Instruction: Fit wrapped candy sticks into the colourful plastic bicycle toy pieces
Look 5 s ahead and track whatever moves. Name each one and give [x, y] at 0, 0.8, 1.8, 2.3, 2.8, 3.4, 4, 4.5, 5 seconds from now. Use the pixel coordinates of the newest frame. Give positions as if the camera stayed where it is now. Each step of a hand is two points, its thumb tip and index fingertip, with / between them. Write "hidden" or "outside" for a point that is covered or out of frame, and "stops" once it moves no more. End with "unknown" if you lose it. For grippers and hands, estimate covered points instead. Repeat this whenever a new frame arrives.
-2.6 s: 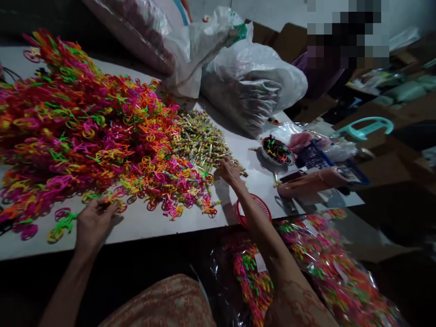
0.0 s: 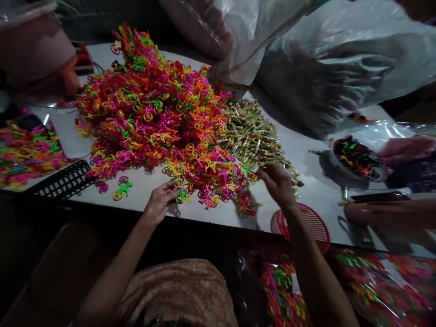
green toy bicycle with yellow wheels: [181, 192] [190, 202] [204, 171] hidden hidden hidden hidden hidden hidden
green toy bicycle with pink and yellow wheels: [123, 189] [123, 189] [123, 189] [141, 185] [180, 200] [186, 201] [182, 198] [205, 157] [205, 157]
wrapped candy stick: hidden hidden hidden hidden [267, 171] [196, 193] [191, 196] hidden hidden
left hand: [183, 192]/[178, 184] [191, 200]/[188, 189] [168, 187]/[162, 173] [145, 188]/[144, 185] [183, 197]/[180, 193] [189, 199]/[186, 194] [188, 197]/[180, 197] [163, 165]/[161, 158] [146, 163]/[141, 162]

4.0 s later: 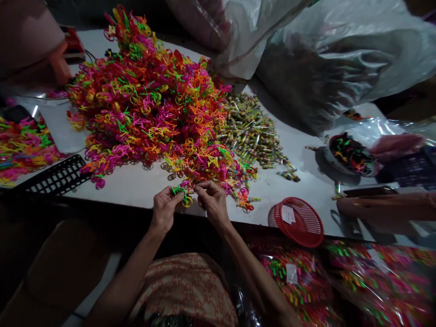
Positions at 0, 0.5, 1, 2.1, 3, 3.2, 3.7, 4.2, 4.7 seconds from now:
green toy bicycle with pink and yellow wheels: [183, 193] [205, 152] [205, 152] [205, 152] [205, 152] [205, 152] [205, 152] hidden hidden
orange toy bicycle with pink and red wheels: hidden hidden [146, 159] [157, 182] [162, 185] [165, 189] [173, 196] hidden hidden
wrapped candy stick: hidden hidden hidden [161, 179] [173, 186] [175, 189] [182, 195] hidden hidden
left hand: [188, 192]/[180, 192] [161, 159]/[160, 153] [144, 158]/[139, 157] [158, 184]/[152, 173] [168, 189]/[167, 184] [171, 190]/[171, 187] [177, 196]/[177, 196] [164, 186]/[165, 179] [171, 186]/[165, 184]
right hand: [194, 185]/[197, 189] [224, 151]/[225, 143] [180, 194]/[171, 185] [159, 183]/[155, 176] [176, 183]/[178, 182] [178, 183]/[180, 185] [180, 192]/[182, 193] [223, 149]/[220, 143] [274, 168]/[269, 166]

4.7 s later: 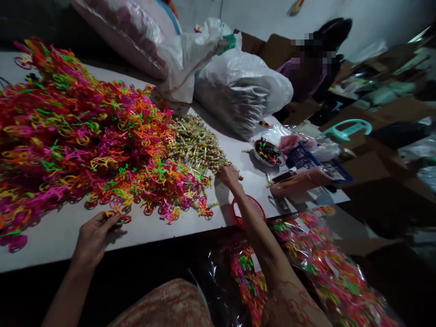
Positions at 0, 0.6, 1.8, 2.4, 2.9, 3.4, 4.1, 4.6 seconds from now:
orange toy bicycle: [121, 214] [148, 216] hidden hidden hidden hidden hidden hidden
yellow toy bicycle with green wheel: hidden hidden hidden [110, 200] [102, 212] [92, 221] [123, 222] [124, 227]
wrapped candy stick: hidden hidden hidden [227, 166] [148, 210] [116, 212] [129, 214] [131, 219]
left hand: [124, 214]/[118, 214] [152, 214]/[151, 214] [122, 200]/[132, 194] [117, 198]/[110, 197] [107, 202]/[102, 204] [96, 211]/[100, 211] [119, 216]/[119, 216] [121, 223]/[118, 224]
right hand: [222, 173]/[219, 172] [177, 201]/[176, 201] [184, 172]/[182, 162] [228, 175]/[225, 177] [146, 207]/[152, 208] [114, 205]/[120, 200] [127, 208]/[132, 208] [131, 212]/[135, 213]

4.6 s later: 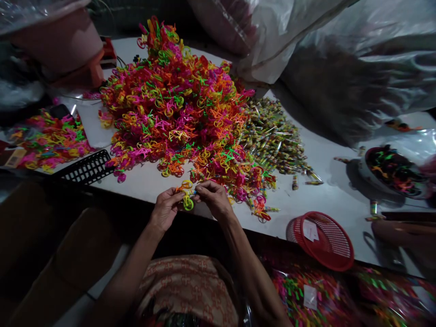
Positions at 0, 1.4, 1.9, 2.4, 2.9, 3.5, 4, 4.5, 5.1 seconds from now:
orange toy bicycle with yellow wheel: hidden hidden [176, 166] [191, 192] [195, 199] [201, 208] [202, 209] hidden hidden
wrapped candy stick: hidden hidden [300, 177] [221, 192] [203, 196] [207, 204] [209, 209] hidden hidden
left hand: [187, 193]/[182, 193] [180, 177]/[186, 172] [183, 167]/[178, 163] [198, 190]/[195, 185] [197, 202]/[198, 185] [202, 209]/[206, 189] [204, 208]/[209, 193] [179, 162]/[183, 155] [179, 165]/[182, 162]
right hand: [196, 187]/[197, 189] [244, 155]/[241, 156] [299, 180]/[297, 177] [229, 189]/[233, 189] [204, 196]/[201, 197] [210, 201]/[208, 200] [209, 207]/[208, 207] [258, 166]/[257, 157] [277, 177]/[280, 178]

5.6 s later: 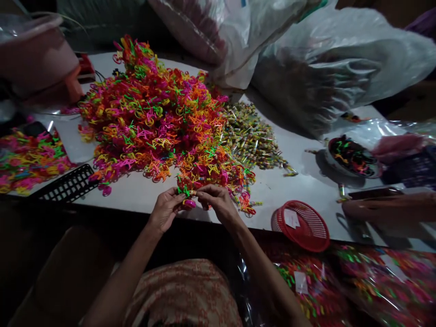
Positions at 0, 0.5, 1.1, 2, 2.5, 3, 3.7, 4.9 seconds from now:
yellow and red toy bicycle: hidden hidden hidden hidden [168, 184] [181, 191] [196, 204] hidden
wrapped candy stick: hidden hidden hidden hidden hidden [258, 161] [202, 201] hidden
left hand: [189, 194]/[185, 192] [189, 196]/[185, 192] [196, 198]/[193, 195] [164, 176]/[164, 171] [171, 183]/[168, 184] [188, 190]/[184, 190] [200, 204]/[198, 199] [156, 176]/[151, 172]
right hand: [196, 193]/[195, 194] [195, 190]/[197, 198] [200, 191]/[202, 202] [220, 179]/[218, 169] unknown

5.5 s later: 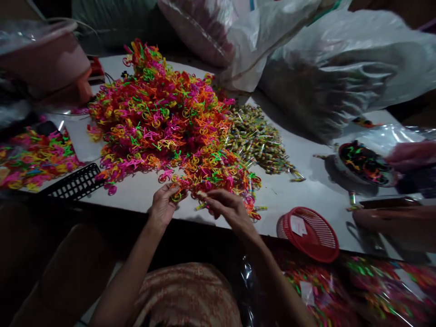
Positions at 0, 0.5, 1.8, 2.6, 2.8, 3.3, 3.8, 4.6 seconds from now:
red toy bicycle with green wheel: [178, 190] [187, 198] [186, 197] hidden hidden hidden hidden hidden
pink toy bicycle: [167, 175] [167, 175] [167, 175] [167, 175] [167, 175] [173, 185] [186, 194] [195, 203]
wrapped candy stick: [202, 194] [195, 195] [193, 196] hidden hidden hidden hidden hidden
wrapped candy stick: hidden hidden hidden hidden hidden hidden [256, 185] [200, 196]
left hand: [181, 187]/[175, 185] [188, 194]/[183, 193] [189, 192]/[184, 193] [168, 176]/[170, 173] [170, 180]/[168, 177] [173, 186]/[172, 185] [190, 191]/[188, 189] [195, 197]/[193, 194]
right hand: [211, 196]/[209, 192] [199, 191]/[197, 193] [196, 196]/[194, 195] [253, 184]/[250, 183] [265, 176]/[262, 177] [275, 170]/[271, 169] [255, 184]/[260, 187] [203, 191]/[202, 195]

